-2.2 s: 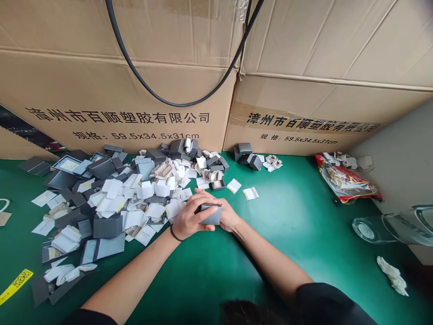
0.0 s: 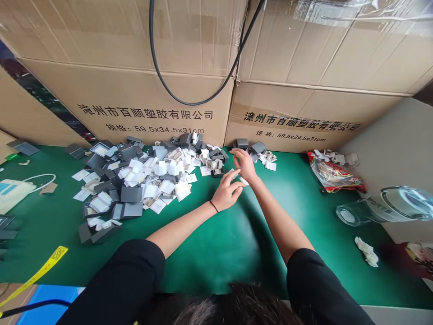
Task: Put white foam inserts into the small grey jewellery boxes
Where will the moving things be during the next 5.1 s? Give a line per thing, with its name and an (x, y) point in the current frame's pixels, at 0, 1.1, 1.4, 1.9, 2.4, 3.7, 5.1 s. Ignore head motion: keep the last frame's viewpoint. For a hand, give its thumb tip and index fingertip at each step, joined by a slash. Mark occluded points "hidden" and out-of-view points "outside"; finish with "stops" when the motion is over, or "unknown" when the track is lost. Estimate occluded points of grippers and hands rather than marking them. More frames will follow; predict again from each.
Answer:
open grey jewellery box: (217, 167) (222, 160) (201, 198) (164, 179) (166, 181) (196, 178) (205, 186)
white foam insert: hidden hidden hidden (184, 193) (185, 195) (212, 179) (204, 187)
left hand: (241, 188)/(245, 186) (199, 189)/(202, 177) (196, 183)/(207, 185) (154, 169)/(170, 162) (154, 172)/(169, 166) (192, 169)/(204, 171) (203, 175)/(211, 173)
right hand: (237, 156)/(231, 151) (228, 165)/(228, 158) (205, 184)/(201, 179) (188, 186)/(188, 184) (191, 185)/(194, 186) (215, 184)/(212, 183) (206, 187)/(206, 187)

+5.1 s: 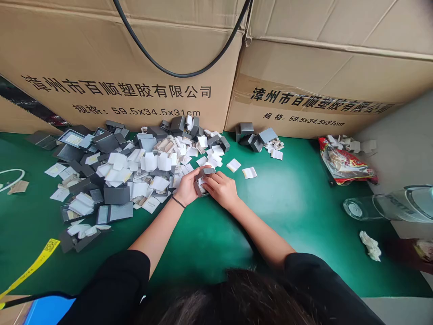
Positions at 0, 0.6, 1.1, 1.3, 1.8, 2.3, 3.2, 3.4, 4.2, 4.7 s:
open grey jewellery box: (202, 181) (202, 181) (202, 181) (201, 180) (203, 179) (203, 178) (174, 186) (176, 183) (191, 184) (192, 183)
white foam insert: (202, 183) (201, 183) (201, 183) (200, 183) (201, 182) (200, 182) (174, 186) (176, 182) (189, 183) (191, 184)
white foam insert: hidden hidden hidden hidden hidden hidden hidden (200, 182) (211, 168) (212, 169)
left hand: (200, 170)/(209, 166) (199, 169)/(209, 168) (197, 168)/(206, 167) (197, 167)/(206, 165) (197, 166)/(208, 166) (196, 165)/(208, 164) (166, 169)/(180, 167) (167, 169)/(181, 166) (182, 169)/(195, 169) (183, 169)/(193, 169)
right hand: (204, 183)/(204, 182) (204, 182)/(205, 183) (203, 182)/(200, 178) (202, 181)/(199, 176) (202, 181)/(202, 178) (202, 180)/(202, 177) (191, 178)/(188, 165) (197, 182)/(196, 180) (215, 165)/(212, 168) (211, 172)/(212, 168)

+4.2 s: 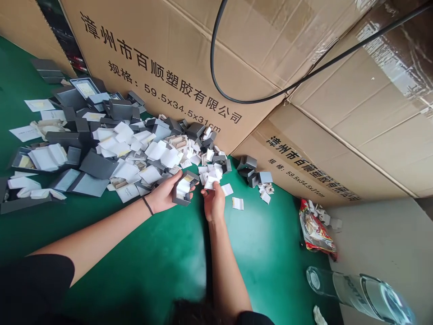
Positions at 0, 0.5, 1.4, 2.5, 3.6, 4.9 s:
open grey jewellery box: (184, 189) (186, 189) (189, 192) (192, 189) (184, 202) (181, 188)
white foam insert: (210, 182) (211, 184) (199, 185) (194, 184) (188, 200) (182, 187)
left hand: (184, 170)/(195, 176) (184, 171)/(194, 175) (190, 177)/(198, 178) (190, 180)/(196, 180) (196, 191)/(200, 191) (186, 177)/(196, 175)
right hand: (216, 181)/(211, 183) (209, 186)/(212, 183) (204, 189)/(201, 187) (202, 196)/(194, 182) (201, 192)/(195, 188) (208, 187)/(210, 177)

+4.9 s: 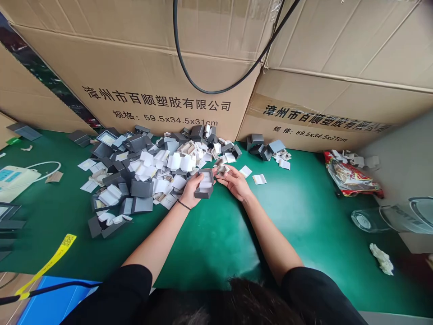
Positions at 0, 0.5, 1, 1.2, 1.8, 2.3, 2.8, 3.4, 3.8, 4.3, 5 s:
open grey jewellery box: (204, 184) (205, 183) (202, 184) (200, 184) (203, 184) (206, 188) (204, 185) (203, 185) (200, 184) (202, 188) (210, 194)
white foam insert: (205, 182) (206, 180) (203, 183) (202, 182) (204, 183) (207, 185) (204, 182) (204, 182) (200, 181) (203, 187) (209, 197)
left hand: (204, 174)/(212, 169) (206, 174)/(213, 170) (202, 174)/(210, 172) (201, 174)/(209, 171) (202, 174)/(210, 172) (208, 178)/(215, 171) (204, 175)/(212, 170) (203, 175)/(211, 172) (200, 174)/(207, 172) (204, 176)/(213, 171) (212, 182)/(216, 169)
right hand: (225, 174)/(224, 166) (221, 176)/(220, 173) (222, 178)/(222, 170) (223, 179)/(219, 168) (224, 178)/(218, 167) (223, 178)/(218, 167) (222, 178)/(215, 171) (221, 181)/(214, 174) (222, 182)/(213, 175) (223, 179)/(221, 164) (231, 169)/(227, 167)

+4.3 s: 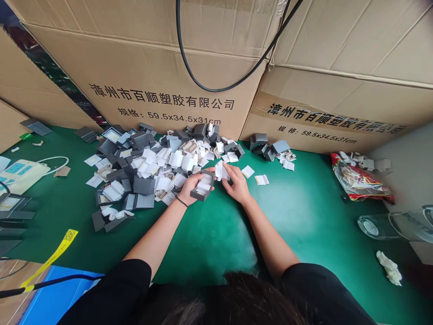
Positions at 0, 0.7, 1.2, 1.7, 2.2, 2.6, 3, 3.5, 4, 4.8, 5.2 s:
open grey jewellery box: (203, 186) (211, 193) (214, 195) (214, 193) (213, 191) (212, 190) (214, 192) (216, 193) (214, 191) (214, 193) (220, 197)
white foam insert: (204, 185) (209, 195) (211, 197) (213, 199) (212, 196) (211, 194) (213, 195) (215, 196) (214, 194) hidden hidden
white and beige folded insert: (221, 172) (223, 169) (224, 167) (229, 164) (223, 169) (223, 170) (223, 170) (224, 171) (225, 173) (231, 165) (231, 167)
left hand: (205, 175)/(214, 169) (213, 181)/(217, 168) (220, 192)/(227, 176) (217, 185)/(222, 170) unknown
right hand: (225, 178)/(222, 163) (233, 168)/(229, 166) (230, 168)/(225, 169) (230, 172)/(229, 168) (228, 177)/(224, 168) (226, 176)/(224, 164) (225, 176)/(224, 162) (225, 178)/(222, 165) (222, 181)/(221, 166) (233, 169)/(235, 159) (237, 165)/(234, 164)

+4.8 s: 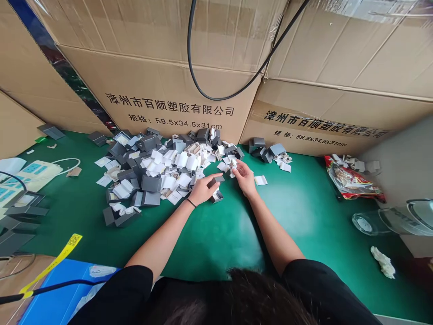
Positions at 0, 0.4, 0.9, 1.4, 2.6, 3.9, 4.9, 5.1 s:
open grey jewellery box: (216, 191) (222, 194) (225, 190) (223, 192) (217, 178) (218, 179) stops
white and beige folded insert: (231, 166) (232, 168) (232, 167) (232, 168) (229, 172) (228, 179) (241, 172) (241, 174)
left hand: (219, 184)/(222, 175) (225, 188)/(231, 179) (230, 182)/(237, 174) (226, 182)/(231, 173) (219, 184)/(219, 168) (223, 186)/(224, 164) stops
right hand: (234, 169)/(235, 161) (237, 166)/(234, 165) (237, 164)/(233, 166) (235, 165)/(231, 166) (225, 179)/(234, 160) (227, 186)/(228, 174) (245, 173)/(244, 166) (244, 174)/(246, 166)

